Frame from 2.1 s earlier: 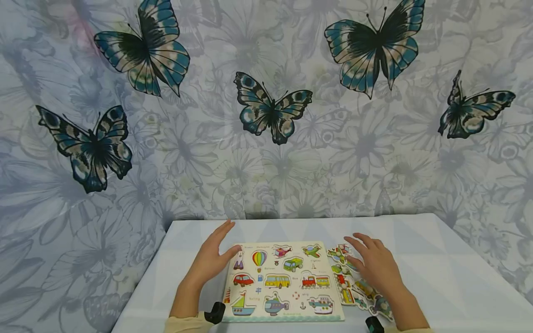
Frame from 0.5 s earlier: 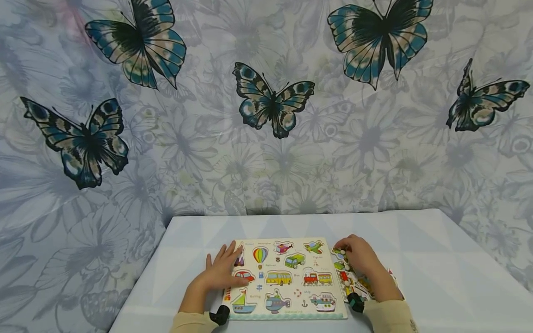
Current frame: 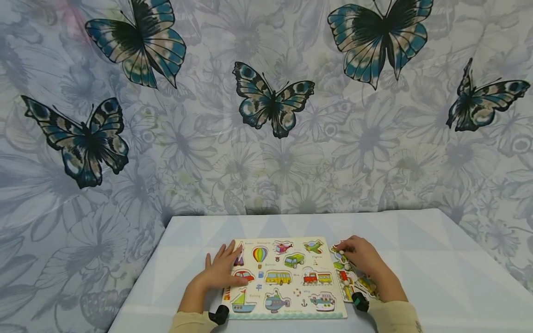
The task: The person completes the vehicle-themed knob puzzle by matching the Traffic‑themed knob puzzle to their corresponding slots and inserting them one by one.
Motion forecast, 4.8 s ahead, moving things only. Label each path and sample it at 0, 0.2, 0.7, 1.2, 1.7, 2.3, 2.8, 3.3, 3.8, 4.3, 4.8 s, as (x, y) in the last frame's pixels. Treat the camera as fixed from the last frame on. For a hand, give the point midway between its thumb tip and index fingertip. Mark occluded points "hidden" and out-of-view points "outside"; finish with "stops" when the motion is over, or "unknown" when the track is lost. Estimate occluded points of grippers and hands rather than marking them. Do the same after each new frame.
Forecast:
green and yellow airplane puzzle piece: (337, 251) (337, 250) (336, 248) (324, 247) (315, 246) stops
right hand: (341, 255) (341, 255) (338, 252) (328, 249) (319, 246) (315, 246) (313, 247) (313, 248) (313, 249) (314, 248) (330, 239)

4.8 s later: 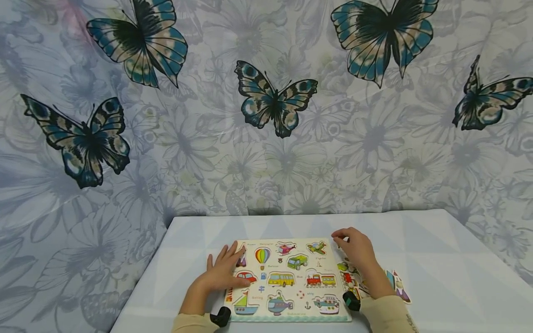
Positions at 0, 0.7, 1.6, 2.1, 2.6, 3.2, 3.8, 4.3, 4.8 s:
pink helicopter puzzle piece: hidden (346, 247) (346, 246) (346, 244) (341, 241) (331, 244) (311, 246) (290, 245) (284, 248)
right hand: (334, 240) (349, 244) (348, 246) (350, 244) (342, 244) (332, 246) (312, 249) (294, 247) (286, 250)

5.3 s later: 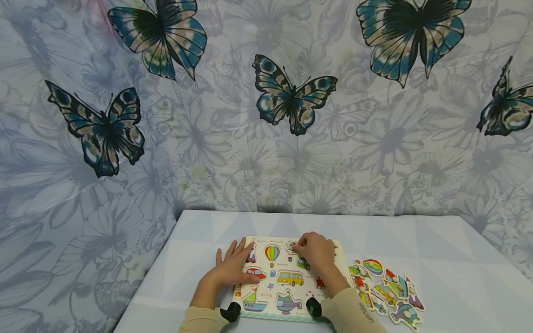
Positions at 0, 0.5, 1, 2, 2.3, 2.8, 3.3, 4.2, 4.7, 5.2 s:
right hand: (295, 251) (296, 252) (297, 252) (348, 249) (367, 252) (374, 262) (375, 269) (375, 268) (375, 268) (375, 263)

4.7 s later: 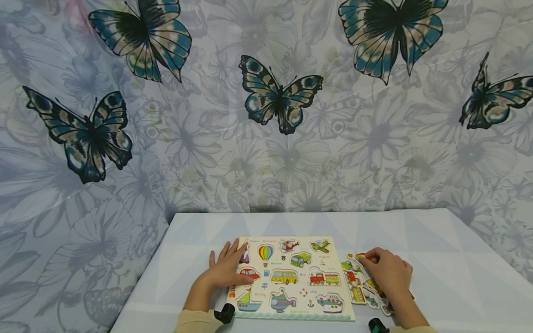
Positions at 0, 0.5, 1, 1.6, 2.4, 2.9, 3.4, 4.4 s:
rainbow hot-air balloon puzzle piece: (362, 259) (362, 253) (345, 250) (327, 250) (283, 250) (266, 253) stops
right hand: (366, 263) (366, 257) (348, 252) (328, 251) (283, 253) (268, 254) stops

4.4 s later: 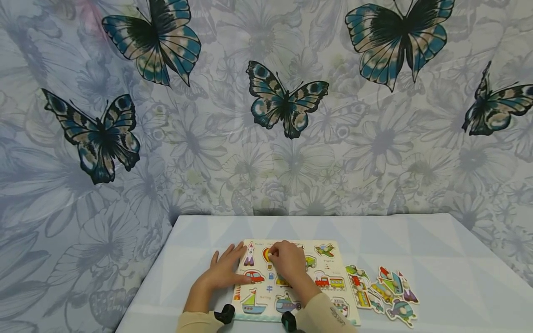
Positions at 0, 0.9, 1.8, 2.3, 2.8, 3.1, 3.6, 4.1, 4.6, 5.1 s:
green truck puzzle piece: (354, 270) (354, 270) (354, 270) (354, 270) (353, 269) (353, 270) (354, 269) (364, 265) (367, 264) (358, 261)
right hand: (269, 257) (276, 256) (339, 260) (356, 267) (359, 274) (359, 273) (359, 273) (365, 269) (370, 267) (361, 263)

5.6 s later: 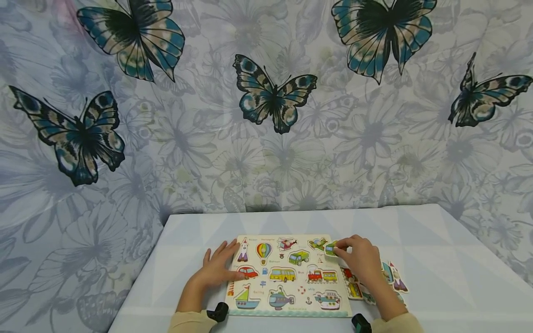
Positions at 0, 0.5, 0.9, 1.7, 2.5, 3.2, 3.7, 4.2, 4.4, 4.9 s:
green truck puzzle piece: (334, 250) (311, 252) (300, 256) stops
right hand: (336, 252) (311, 253) (301, 257) (298, 260) (297, 261) (298, 263) (298, 264) (302, 260) (307, 252) (332, 250)

